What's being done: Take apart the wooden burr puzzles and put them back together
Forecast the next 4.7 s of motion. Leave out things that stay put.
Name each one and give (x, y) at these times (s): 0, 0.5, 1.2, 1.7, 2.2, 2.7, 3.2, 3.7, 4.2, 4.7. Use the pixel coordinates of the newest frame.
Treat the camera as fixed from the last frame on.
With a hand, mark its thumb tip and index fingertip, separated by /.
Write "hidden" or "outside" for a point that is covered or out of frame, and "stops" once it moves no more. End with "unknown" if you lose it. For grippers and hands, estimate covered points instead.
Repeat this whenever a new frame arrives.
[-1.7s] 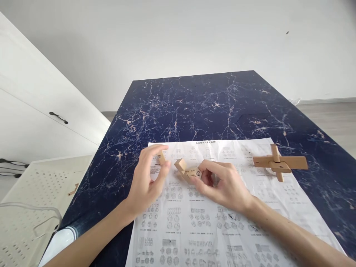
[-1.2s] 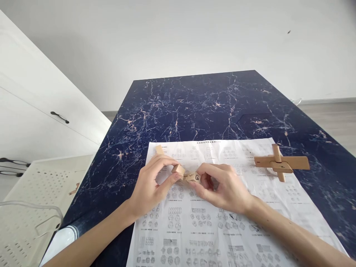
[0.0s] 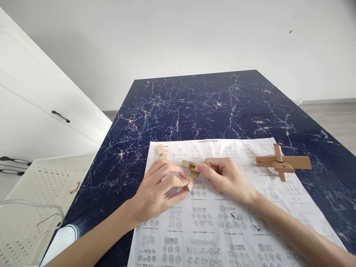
pale notched wooden block: (161, 152) (161, 152) (161, 152) (166, 158) (165, 155) (160, 159) (153, 158) stops
pale notched wooden block: (191, 179) (180, 163) (178, 155) (172, 160) (169, 159) (164, 157) (159, 156) stops
pale notched wooden block marked 3: (190, 166) (193, 153) (190, 151) (178, 155) (174, 155) (168, 153) (166, 151) stops
flat notched wooden slat marked 1: (283, 162) (283, 162) (283, 162) (283, 162) (283, 162) (283, 162) (272, 165) (224, 190) (168, 191) (173, 177)
flat slotted wooden slat marked 2: (280, 161) (280, 161) (280, 161) (280, 161) (280, 161) (278, 160) (277, 159) (234, 203) (178, 202) (175, 179)
flat notched wooden slat: (284, 167) (284, 167) (284, 167) (284, 167) (284, 167) (280, 166) (277, 166) (251, 166) (219, 167) (180, 167)
left hand: (188, 184)/(185, 189) (178, 166)/(173, 165) (176, 163)/(170, 160) (181, 171)/(178, 151) (178, 165)/(178, 154) (173, 161)/(166, 141) (178, 169)/(166, 142) (196, 206)/(187, 159) (195, 215)/(189, 163) (187, 208)/(178, 154)
right hand: (196, 166)/(217, 180) (200, 154)/(211, 175) (196, 165)/(194, 170) (191, 178)/(181, 157) (192, 178)/(182, 162) (257, 171)/(248, 154) (268, 167)/(266, 145) (238, 185)/(217, 179) (185, 183)/(157, 186) (190, 186)/(189, 171)

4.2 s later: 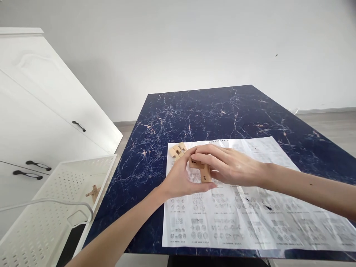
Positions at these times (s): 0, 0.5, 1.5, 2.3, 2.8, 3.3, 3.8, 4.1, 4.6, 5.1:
flat notched wooden slat marked 1: (197, 163) (201, 154) (203, 154) (205, 146) (203, 144) (202, 147) (202, 151) (207, 144) (212, 140) (215, 138)
flat slotted wooden slat marked 2: (205, 173) (200, 159) (206, 165) (205, 158) (209, 145) (206, 147) (204, 151) (208, 149) (213, 144) (216, 141)
flat notched wooden slat: (233, 152) (203, 151) (213, 156) (210, 151) (204, 155) (208, 159) (209, 161) (213, 170) (188, 145) (190, 151)
left hand: (218, 187)/(208, 149) (211, 180)/(198, 144) (218, 182)/(213, 165) (209, 155)/(211, 163) (205, 154)/(195, 162) (210, 166)/(204, 164) (209, 171)/(204, 166) (215, 177)/(207, 173) (187, 149)/(185, 138) (187, 151)/(187, 148)
right hand: (207, 164)/(188, 161) (212, 164)/(209, 156) (210, 169)/(211, 168) (208, 165)/(221, 168) (207, 162)/(216, 164) (210, 157)/(209, 158) (211, 155)/(210, 156) (215, 148)/(217, 151) (221, 141)/(223, 146) (224, 138)/(226, 143)

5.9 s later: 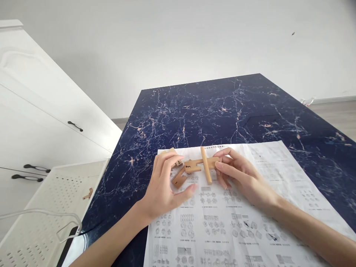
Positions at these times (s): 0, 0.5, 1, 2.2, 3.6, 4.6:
flat notched wooden slat marked 1: (201, 165) (194, 188) (193, 192) (197, 190) (200, 189) (185, 168)
flat slotted wooden slat marked 2: (206, 165) (198, 190) (200, 192) (214, 192) (224, 192) (202, 176)
left hand: (195, 184)/(185, 159) (210, 223)/(196, 158) (208, 226)/(198, 159) (199, 188)/(200, 175) (194, 182)/(193, 181) (182, 170)/(183, 169)
right hand: (216, 161)/(216, 162) (206, 189)/(206, 181) (203, 201)/(207, 190) (204, 190)/(208, 189) (213, 179)/(220, 186) (208, 180)/(202, 162)

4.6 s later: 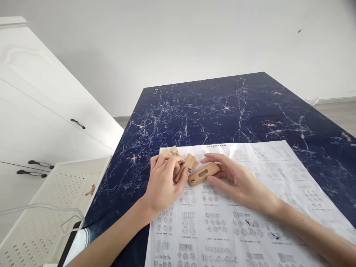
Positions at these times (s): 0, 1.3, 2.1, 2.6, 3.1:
flat slotted wooden slat marked 2: (204, 174) (194, 183) stops
left hand: (184, 168)/(185, 166) (192, 190)/(192, 183) (180, 223)/(184, 211) (176, 222)/(171, 214) (174, 216)/(170, 210)
right hand: (210, 178)/(204, 160) (212, 174)/(201, 157) (226, 202)/(209, 183) (275, 246)/(253, 231) (281, 231)/(266, 225)

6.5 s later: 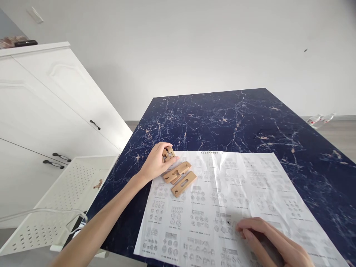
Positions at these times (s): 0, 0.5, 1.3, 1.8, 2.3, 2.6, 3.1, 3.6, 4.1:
pale notched wooden block: (165, 155) (163, 155) (206, 232) (198, 233) (196, 232) (193, 235) (189, 242) (186, 224) (181, 213)
pale notched wooden block: (168, 154) (167, 154) (212, 227) (207, 225) (206, 221) stops
pale notched wooden block marked 3: (171, 152) (170, 152) (222, 229) (218, 234) (217, 230) (222, 233) (228, 232) (230, 224) (216, 213)
left hand: (177, 157)/(173, 148) (175, 160)/(168, 147) (238, 262)/(226, 211) (219, 266)/(206, 214) (204, 252)/(195, 214) (204, 254)/(193, 217) (208, 252)/(189, 237) (188, 213)/(190, 227) (181, 205)/(192, 203)

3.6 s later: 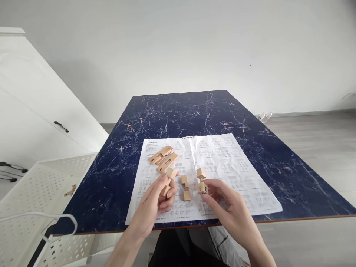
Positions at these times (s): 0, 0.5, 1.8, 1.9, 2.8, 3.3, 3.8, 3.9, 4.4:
pale notched wooden block: (169, 182) (164, 176) (178, 170) (182, 170) (183, 163) stops
pale notched wooden block: (186, 188) (186, 188) (186, 188) (186, 188) (185, 179) (187, 172) (200, 184) stops
pale notched wooden block marked 3: (202, 181) (192, 177) (199, 173) (199, 172) (208, 171) (208, 170) (216, 164) stops
left hand: (170, 175)/(172, 188) (164, 173)/(173, 173) (172, 184)/(177, 167) (173, 186)/(178, 168) (192, 185)/(187, 184) (186, 169)/(192, 173) (200, 179)/(201, 191) (200, 176)/(208, 188) (205, 188)/(208, 191)
right hand: (204, 193)/(202, 186) (193, 187)/(192, 182) (200, 185)/(199, 176) (200, 185)/(200, 176) (207, 184)/(208, 173) (207, 183)/(209, 172) (221, 174)/(215, 168) stops

